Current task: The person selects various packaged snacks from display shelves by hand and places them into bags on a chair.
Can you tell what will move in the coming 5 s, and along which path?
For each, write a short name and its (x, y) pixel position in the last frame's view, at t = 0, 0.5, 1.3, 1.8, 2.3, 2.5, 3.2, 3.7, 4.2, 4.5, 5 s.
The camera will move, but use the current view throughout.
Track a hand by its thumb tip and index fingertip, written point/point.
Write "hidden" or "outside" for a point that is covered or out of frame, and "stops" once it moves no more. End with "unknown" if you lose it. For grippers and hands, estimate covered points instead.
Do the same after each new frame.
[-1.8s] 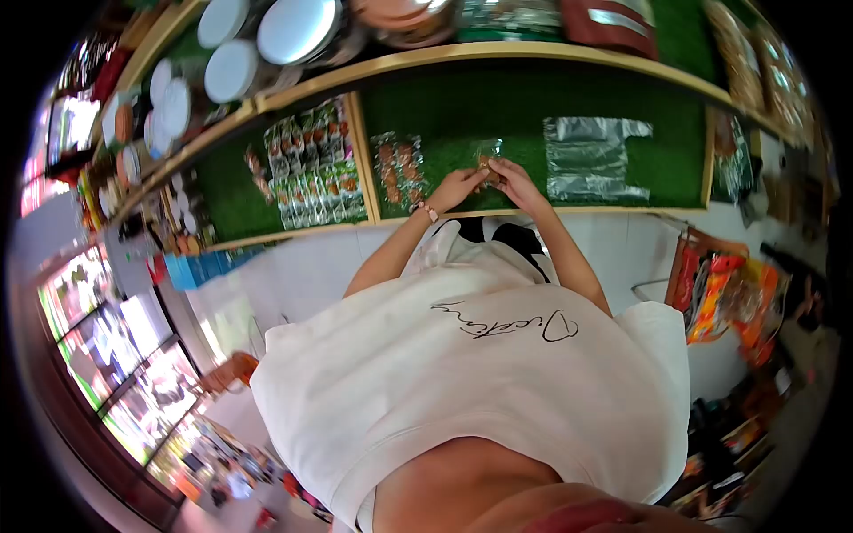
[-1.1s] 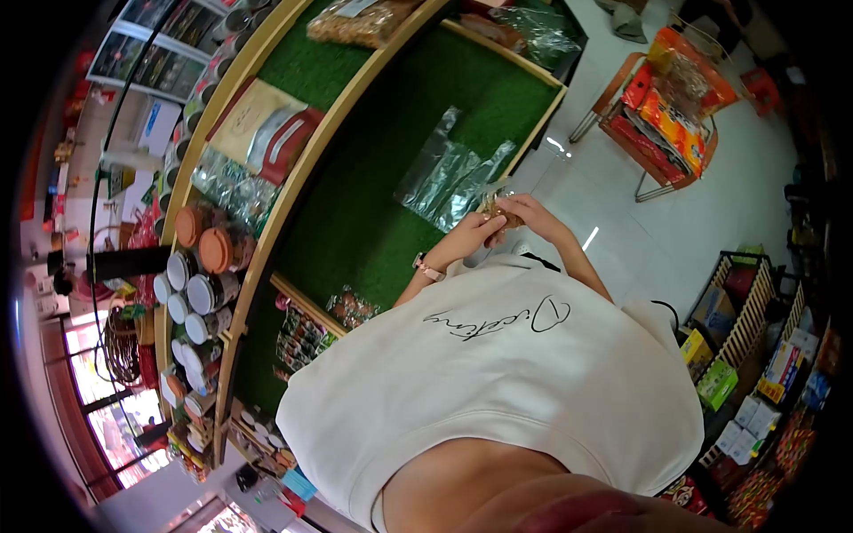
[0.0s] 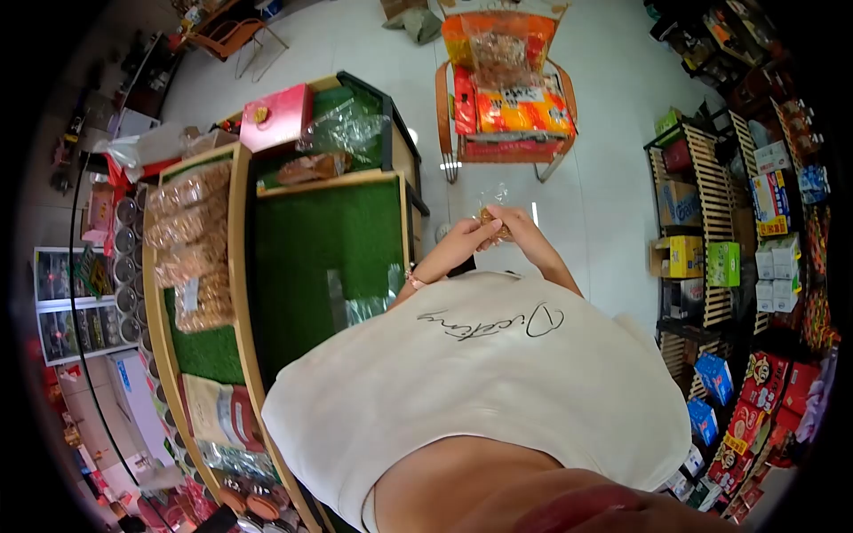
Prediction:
small clear-wrapped brown snack: (490, 213) (427, 104) (477, 16) hidden hidden hidden hidden hidden hidden hidden hidden
left hand: (499, 223)/(491, 245) (435, 121)/(436, 137) (477, 17)/(476, 24) (488, 25)/(485, 26) (468, 42)/(466, 45) (461, 85)/(458, 90) (515, 257)/(511, 261) (490, 349)/(489, 353) (421, 425)/(420, 424) (427, 423)/(428, 421) (394, 459)/(394, 455)
right hand: (493, 207)/(486, 231) (435, 99)/(431, 120) (486, 18)/(483, 27) (505, 19)/(502, 23) (486, 26)/(483, 32) (460, 50)/(461, 57) (510, 255)/(516, 256) (480, 371)/(486, 368) (398, 436)/(405, 436) (401, 434)/(408, 433) (398, 433)/(401, 428)

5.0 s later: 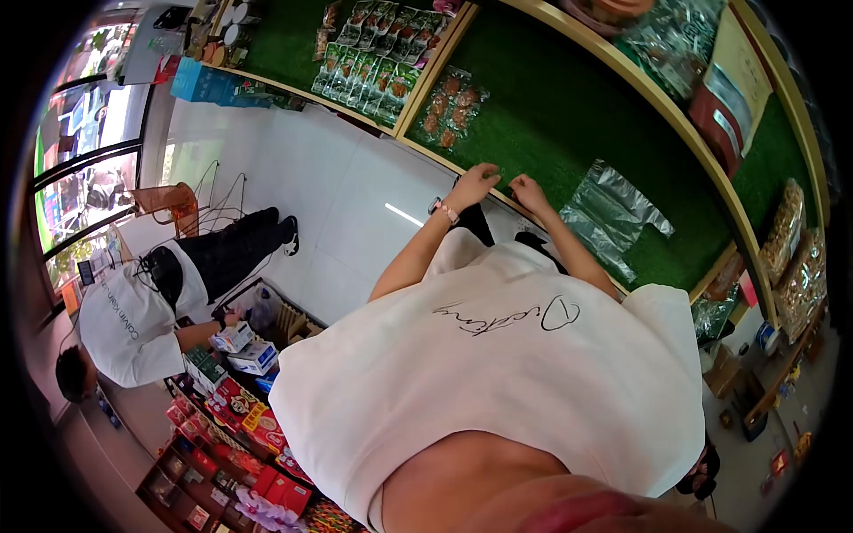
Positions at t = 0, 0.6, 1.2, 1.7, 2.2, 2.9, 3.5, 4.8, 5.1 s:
small clear-wrapped brown snack: (468, 97) (473, 96) (487, 98) (558, 182) (582, 360) (577, 426) (613, 452) (664, 463) hidden
left hand: (497, 177)/(494, 170) (460, 100)/(457, 98) (483, 113)/(482, 121) (554, 184)/(538, 187) (576, 370)/(566, 362) (572, 428)/(563, 421) (609, 454)/(604, 447) (668, 464)/(670, 457) (655, 442)/(657, 437)
right hand: (511, 183)/(512, 186) (470, 107)/(476, 109) (496, 112)/(495, 114) (563, 199)/(559, 201) (581, 365)/(570, 358) (572, 430)/(564, 416) (606, 454)/(602, 444) (654, 467)/(656, 461) (645, 460)/(646, 456)

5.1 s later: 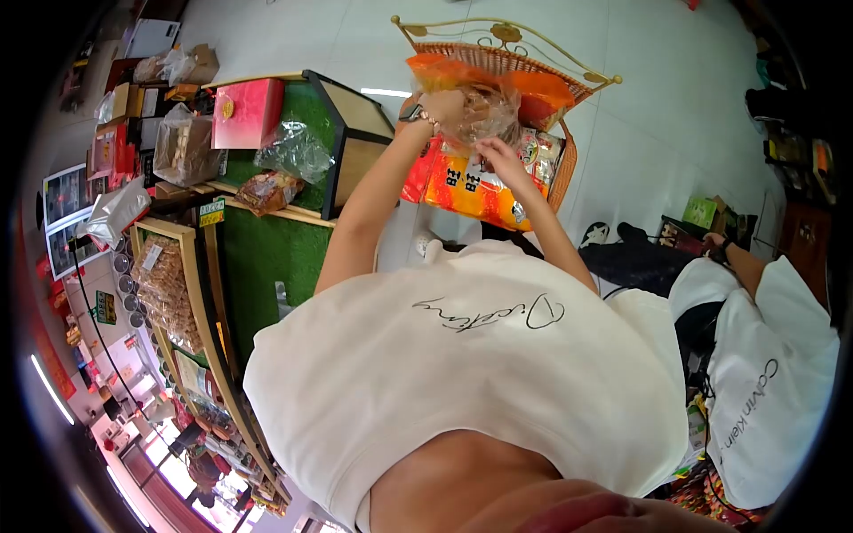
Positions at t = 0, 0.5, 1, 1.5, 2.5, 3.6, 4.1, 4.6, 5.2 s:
small clear-wrapped brown snack: (301, 403) (301, 403) (301, 403) (301, 403) (301, 403) (301, 403) (303, 401) (294, 407) (276, 414)
left hand: (468, 111)/(461, 107) (396, 157)/(400, 148) (342, 315)/(342, 305) (332, 401)/(330, 395) (306, 432)/(304, 430) (309, 413)/(307, 409) (303, 402)/(303, 400) (297, 412)/(297, 407) (279, 425)/(280, 421)
right hand: (481, 145)/(475, 147) (469, 159)/(466, 163) (344, 272)/(347, 275) (337, 388)/(344, 389) (309, 424)/(312, 424) (309, 410)/(311, 406) (299, 404)/(300, 398) (297, 405)/(299, 401) (283, 417)/(286, 414)

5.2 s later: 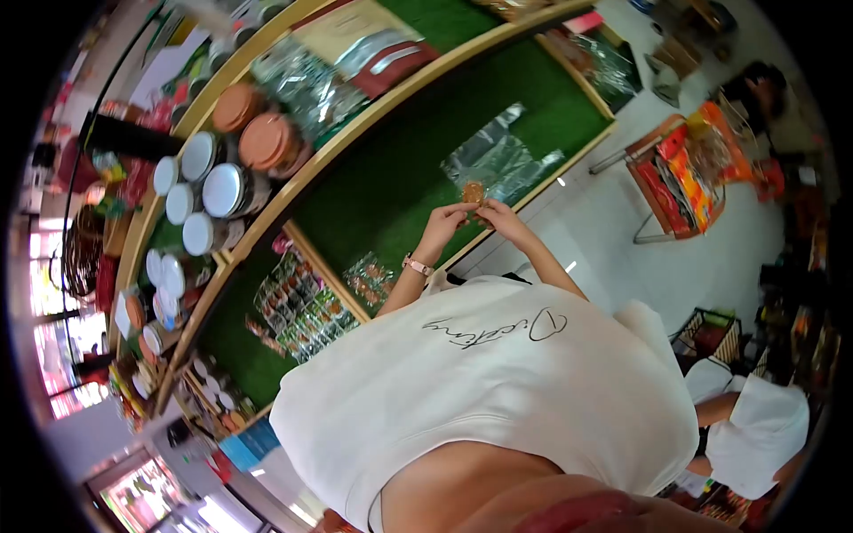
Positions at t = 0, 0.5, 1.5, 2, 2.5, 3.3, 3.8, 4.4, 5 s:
small clear-wrapped brown snack: (473, 195) (618, 203) (728, 205) (740, 164) (740, 155) (736, 151) hidden hidden hidden
left hand: (463, 214)/(477, 207) (600, 221)/(611, 221) (722, 203)/(719, 208) (738, 166)/(732, 172) (739, 156)/(735, 161) (739, 152)/(733, 150) (743, 137)/(738, 136) (706, 163)/(699, 161) (657, 202)/(647, 200)
right hand: (479, 208)/(477, 211) (620, 225)/(610, 233) (728, 215)/(717, 215) (741, 172)/(734, 174) (742, 162)/(736, 163) (739, 166)/(736, 166) (734, 160)/(731, 162) (705, 136)/(701, 139) (650, 186)/(646, 189)

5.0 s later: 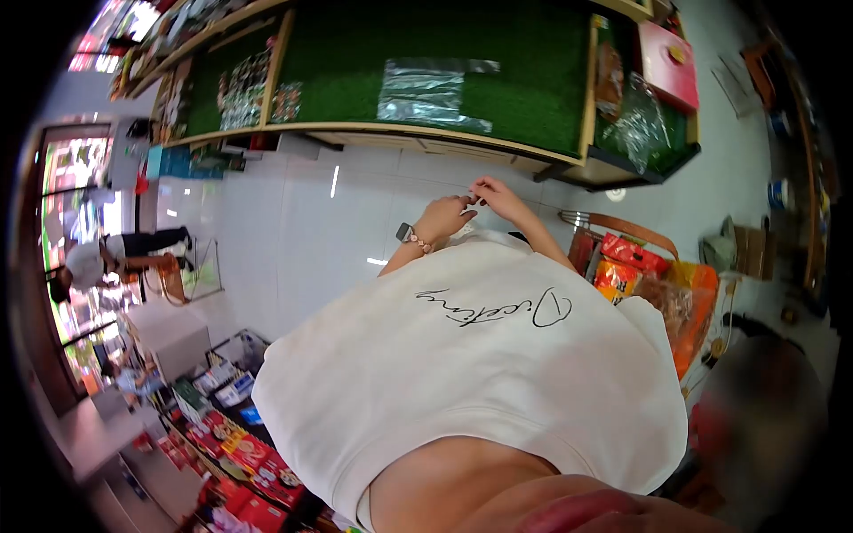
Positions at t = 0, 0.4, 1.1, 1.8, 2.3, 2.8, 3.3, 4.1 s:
small clear-wrapped brown snack: (289, 113) (289, 113) (289, 113) (289, 113) (289, 113) (289, 110) (280, 77) (328, 146)
left hand: (472, 214)/(469, 205) (410, 221)/(408, 212) (297, 139)/(295, 137) (286, 125)/(289, 125) (277, 108)/(278, 109) (288, 113)/(289, 113) (277, 84)/(277, 95) (317, 159)/(318, 160)
right hand: (474, 188)/(472, 190) (398, 197)/(401, 200) (300, 110)/(304, 113) (304, 110)/(307, 114) (298, 105)/(306, 110) (290, 102)/(291, 107) (288, 73)/(286, 78) (335, 149)/(332, 148)

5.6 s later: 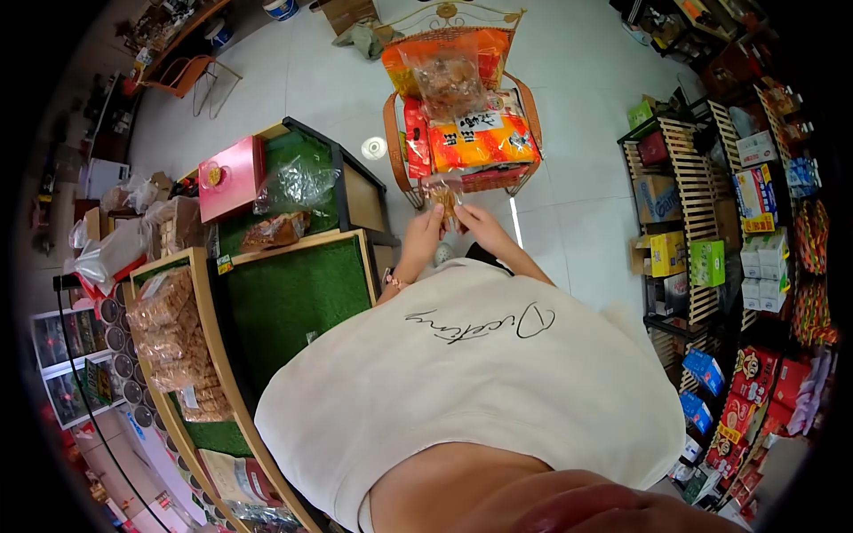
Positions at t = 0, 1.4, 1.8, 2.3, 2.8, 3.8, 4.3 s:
small clear-wrapped brown snack: (444, 201) (442, 62) hidden hidden hidden hidden hidden
left hand: (438, 205)/(445, 227) (443, 65)/(433, 69) (422, 30)/(417, 36) (404, 207)/(404, 206) (458, 304)/(455, 302) (451, 471)/(449, 465) (439, 491)/(437, 486)
right hand: (457, 209)/(456, 226) (457, 46)/(450, 37) (441, 47)/(436, 47) (411, 129)/(407, 133) (456, 302)/(456, 307) (443, 475)/(445, 475) (430, 489)/(432, 487)

